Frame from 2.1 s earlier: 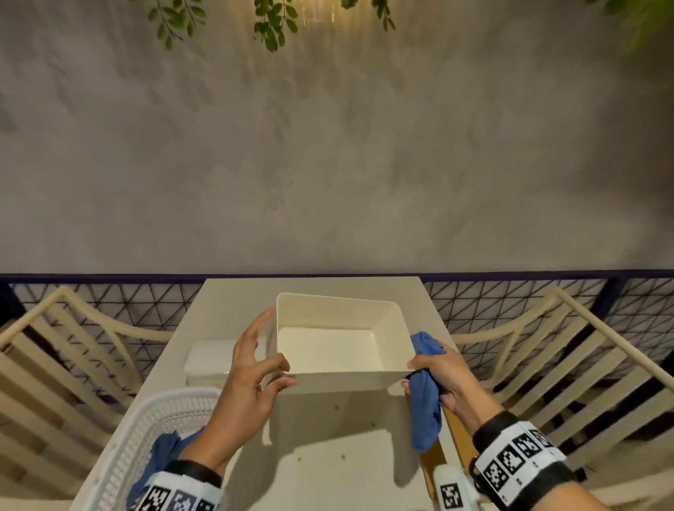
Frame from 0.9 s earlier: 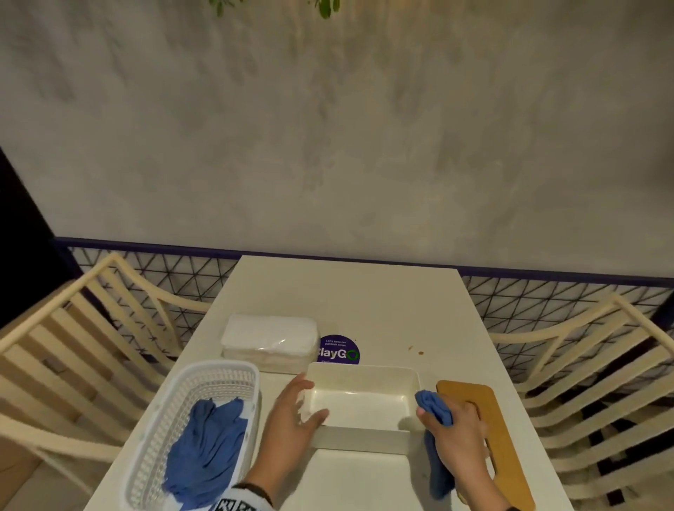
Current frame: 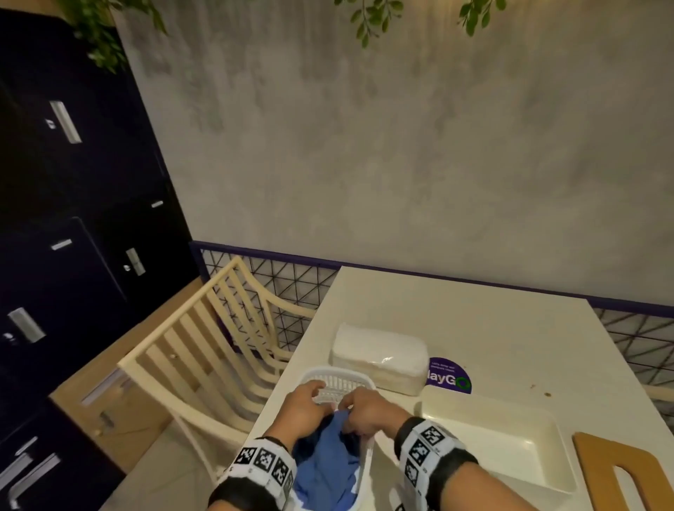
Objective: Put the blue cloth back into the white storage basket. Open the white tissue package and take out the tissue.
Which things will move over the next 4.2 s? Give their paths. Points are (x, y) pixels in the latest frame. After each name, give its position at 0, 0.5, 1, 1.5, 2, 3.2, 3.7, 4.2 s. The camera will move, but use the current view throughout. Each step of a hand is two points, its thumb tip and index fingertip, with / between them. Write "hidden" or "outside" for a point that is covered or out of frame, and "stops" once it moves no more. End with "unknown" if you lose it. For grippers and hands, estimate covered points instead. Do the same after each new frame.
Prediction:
clear plastic tissue package: (380, 357) (378, 354) (382, 340) (484, 372) outside outside outside outside
left hand: (331, 404)/(323, 383) (354, 328)/(336, 325) (362, 315)/(344, 315) (458, 409)/(429, 338) outside/(436, 505) outside/(426, 510) outside outside/(442, 466)
right hand: (344, 425)/(339, 415) (401, 343)/(419, 336) (406, 325)/(426, 321) (539, 380)/(561, 340) outside outside outside (497, 505)/outside

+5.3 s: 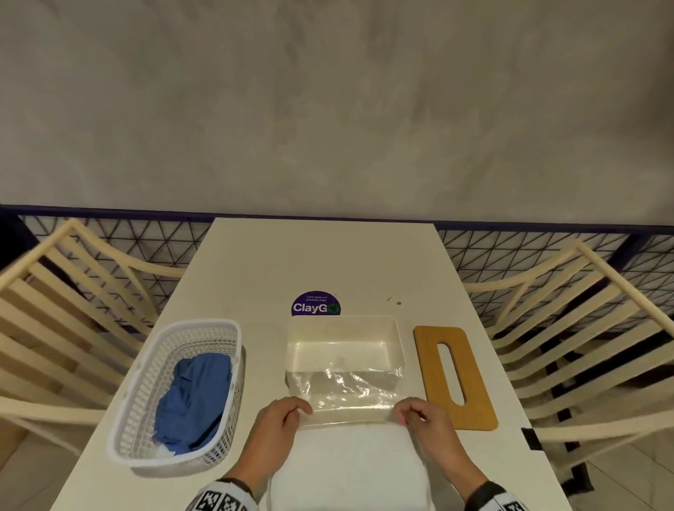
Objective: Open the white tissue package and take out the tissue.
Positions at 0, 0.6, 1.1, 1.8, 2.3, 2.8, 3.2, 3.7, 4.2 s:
clear plastic tissue package: (348, 448) (350, 465) (347, 443) (333, 447) (330, 446) (333, 461) (337, 463) (341, 488) (345, 424)
white tissue stack: (350, 464) (350, 464) (347, 438) (330, 439) (323, 441) (329, 446) (333, 445) (340, 442) (337, 433)
left hand: (291, 409)/(313, 413) (265, 493)/(277, 442) (307, 497)/(296, 405) (300, 497)/(296, 398) (299, 501)/(297, 399) (305, 493)/(298, 402) (306, 494)/(298, 402) (310, 491)/(296, 398) (265, 373)/(277, 367)
right hand: (412, 414)/(395, 419) (432, 431)/(423, 443) (417, 427)/(406, 431) (326, 434)/(327, 407) (332, 451)/(320, 414) (340, 453)/(323, 419) (338, 447)/(329, 418) (346, 443)/(325, 415) (345, 433)/(318, 406)

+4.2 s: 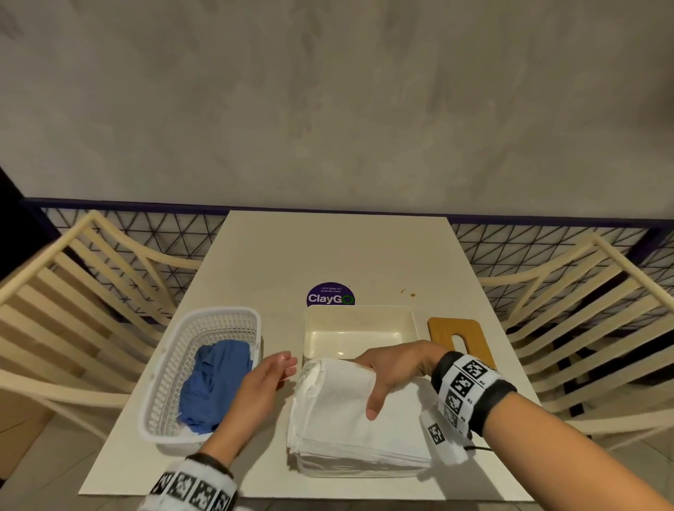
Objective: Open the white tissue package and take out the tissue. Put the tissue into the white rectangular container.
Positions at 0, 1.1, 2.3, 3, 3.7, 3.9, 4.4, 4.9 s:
clear plastic tissue package: (356, 470) (356, 470) (356, 470) (356, 470) (356, 470) (356, 470) (356, 470) (367, 396)
white tissue stack: (358, 415) (362, 366) (363, 326) (364, 337) (365, 342) (361, 338) stops
left hand: (286, 357)/(297, 352) (319, 341)/(316, 335) (330, 321)/(308, 309) (325, 323)/(313, 314) (325, 348)/(328, 323) (319, 339)/(325, 318) (322, 338)/(325, 322) (279, 404)/(286, 402)
right hand: (366, 415)/(339, 389) (421, 377)/(400, 360) (395, 319)/(402, 316) (409, 307)/(408, 290) (410, 337)/(405, 331) (405, 342)/(397, 331) (401, 341)/(398, 337) (407, 367)/(378, 361)

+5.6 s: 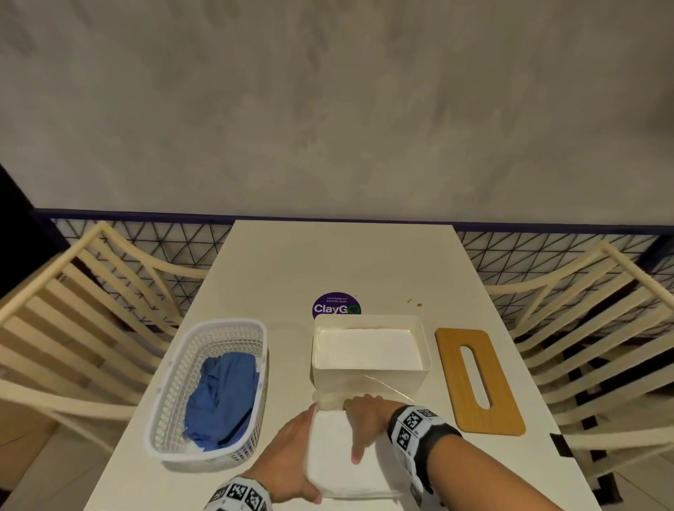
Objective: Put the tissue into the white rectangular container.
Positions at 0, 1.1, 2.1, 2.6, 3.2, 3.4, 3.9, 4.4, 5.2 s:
clear plastic tissue package: (358, 449) (361, 449) (369, 416) stops
white tissue stack: (356, 452) (360, 446) (382, 379) (385, 341) (376, 325) (372, 333) (375, 336) (373, 333) (372, 331)
left hand: (330, 499)/(327, 394) (330, 484)/(331, 396) (372, 370)/(351, 314) (356, 306)/(350, 306) (333, 306)/(329, 326) (331, 324)/(329, 326) (329, 333)/(317, 305) (343, 322)/(349, 301) (323, 344)/(326, 330)
right hand: (351, 463)/(354, 423) (354, 444)/(337, 398) (379, 381)/(364, 352) (426, 362)/(401, 337) (413, 316)/(419, 306) (408, 327)/(408, 318) (405, 333)/(409, 327) (397, 326)/(393, 298) (418, 350)/(408, 337)

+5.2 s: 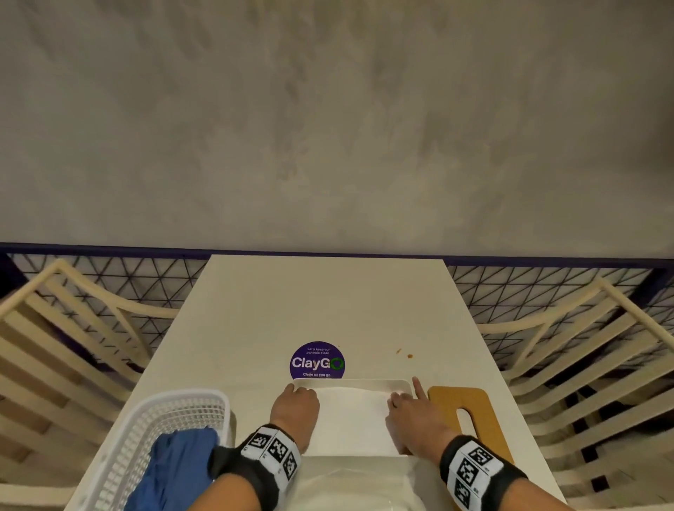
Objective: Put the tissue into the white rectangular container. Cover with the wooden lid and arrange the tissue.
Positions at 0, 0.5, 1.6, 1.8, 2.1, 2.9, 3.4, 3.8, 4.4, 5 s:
slotted wooden lid: (469, 424) (469, 424) (479, 432) (427, 441) (374, 398) (356, 404) stops
left hand: (297, 417)/(303, 398) (312, 406)/(310, 382) (366, 420)/(348, 384) (369, 390)/(359, 377) (312, 380)/(301, 371) (290, 397)/(294, 388) (293, 394)/(291, 380) (311, 440)/(311, 366) (311, 435)/(311, 361) (325, 434)/(310, 373)
right hand: (408, 423)/(397, 403) (413, 418)/(393, 383) (509, 441)/(498, 382) (457, 438)/(435, 381) (430, 408)/(443, 376) (408, 406)/(417, 400) (407, 402)/(417, 388) (405, 429)/(402, 376) (405, 430)/(400, 378) (354, 400)/(357, 406)

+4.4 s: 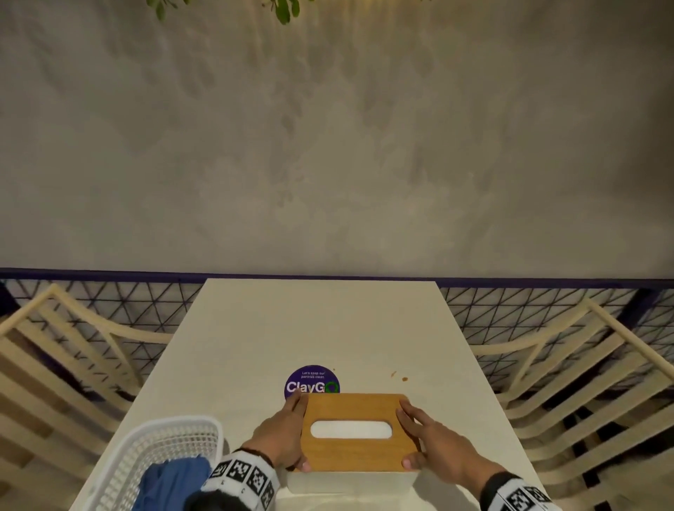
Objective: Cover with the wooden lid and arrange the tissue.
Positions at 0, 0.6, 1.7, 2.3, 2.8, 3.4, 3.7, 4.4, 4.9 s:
left hand: (306, 463)/(306, 386) (320, 462)/(305, 398) (339, 425)/(334, 406) (332, 411)/(338, 420) (335, 416)/(329, 416) (342, 435)/(336, 417) (330, 414)/(334, 408) (343, 424)/(338, 410) (319, 420)/(321, 425)
right hand: (401, 455)/(395, 402) (349, 425)/(352, 431) (348, 409)/(349, 417) (348, 426)/(355, 418) (351, 414)/(356, 409) (358, 416)/(363, 423) (343, 423)/(360, 413) (347, 421)/(353, 402) (365, 418)/(360, 395)

